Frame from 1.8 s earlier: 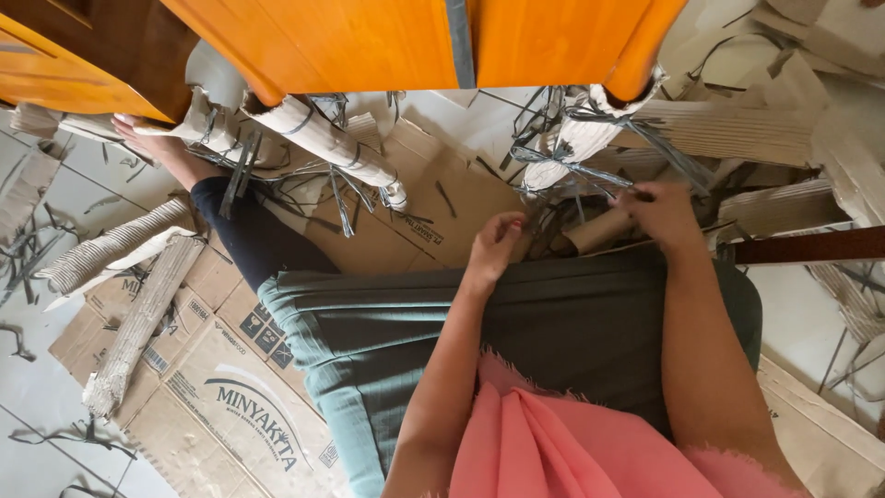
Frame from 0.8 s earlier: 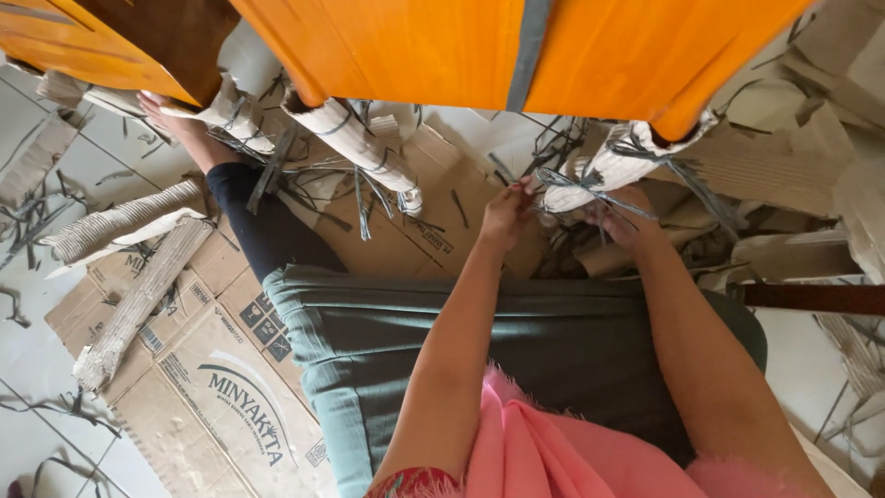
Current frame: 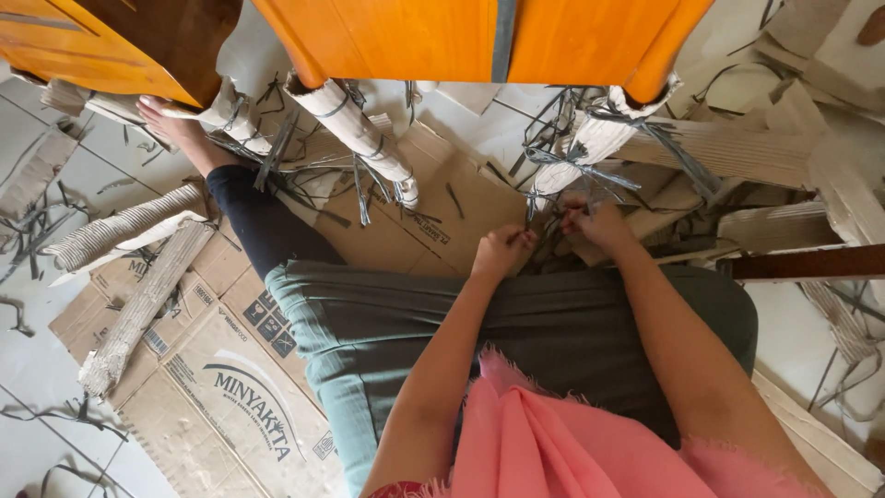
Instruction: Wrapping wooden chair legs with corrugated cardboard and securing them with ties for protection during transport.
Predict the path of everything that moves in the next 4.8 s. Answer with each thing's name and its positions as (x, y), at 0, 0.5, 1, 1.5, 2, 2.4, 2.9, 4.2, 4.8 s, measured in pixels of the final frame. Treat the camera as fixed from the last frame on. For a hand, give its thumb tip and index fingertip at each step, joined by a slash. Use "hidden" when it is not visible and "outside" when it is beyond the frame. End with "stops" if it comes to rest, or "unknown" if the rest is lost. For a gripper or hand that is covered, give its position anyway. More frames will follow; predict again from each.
dark grey plastic raffia tie: (548, 217) (554, 226) (551, 222) (553, 214) (533, 208) (524, 203) (530, 206) (533, 217) (552, 204)
left hand: (525, 236)/(527, 231) (550, 225)/(547, 219) (546, 220)/(560, 212) (541, 228)/(539, 235) (527, 213)/(528, 230) (524, 205)/(516, 218) (527, 216)/(512, 211) (483, 226)/(487, 227) (544, 218)/(541, 216)
right hand: (555, 221)/(558, 218) (559, 255)/(556, 250) (546, 253)/(548, 259) (570, 216)/(591, 195) (543, 232)/(552, 218) (544, 223)/(529, 223) (543, 223)/(534, 224) (579, 204)/(580, 209) (584, 210)/(588, 207)

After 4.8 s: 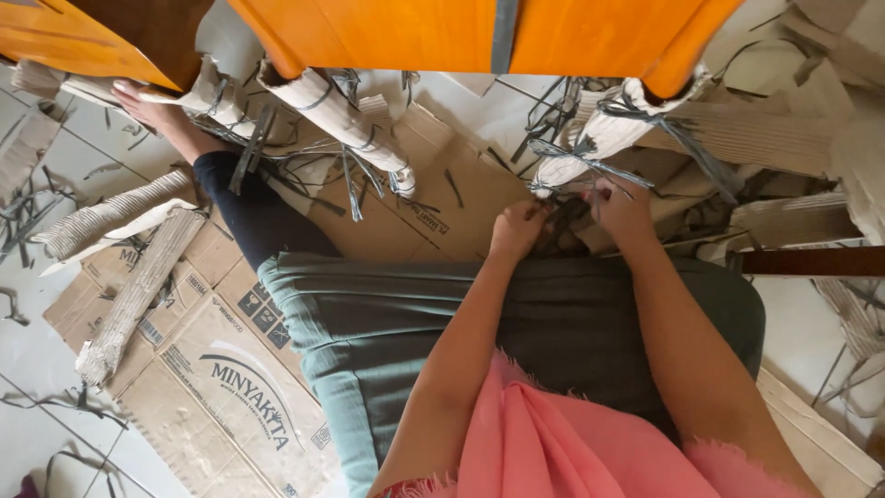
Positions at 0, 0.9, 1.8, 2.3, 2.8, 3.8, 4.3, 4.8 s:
dark grey plastic raffia tie: (557, 198) (548, 207) (544, 205) (543, 206) (541, 206) (547, 210) stops
left hand: (549, 213)/(545, 210) (547, 206)/(544, 204) (540, 219)/(535, 209) (539, 212)/(535, 204) (542, 212)/(540, 212) (542, 205)/(546, 213) (521, 204)/(529, 210) (536, 211)/(534, 213)
right hand: (591, 204)/(595, 201) (550, 221)/(553, 215) (547, 206)/(550, 200) (550, 211)/(543, 206) (546, 230)/(540, 217) (553, 218)/(560, 214) stops

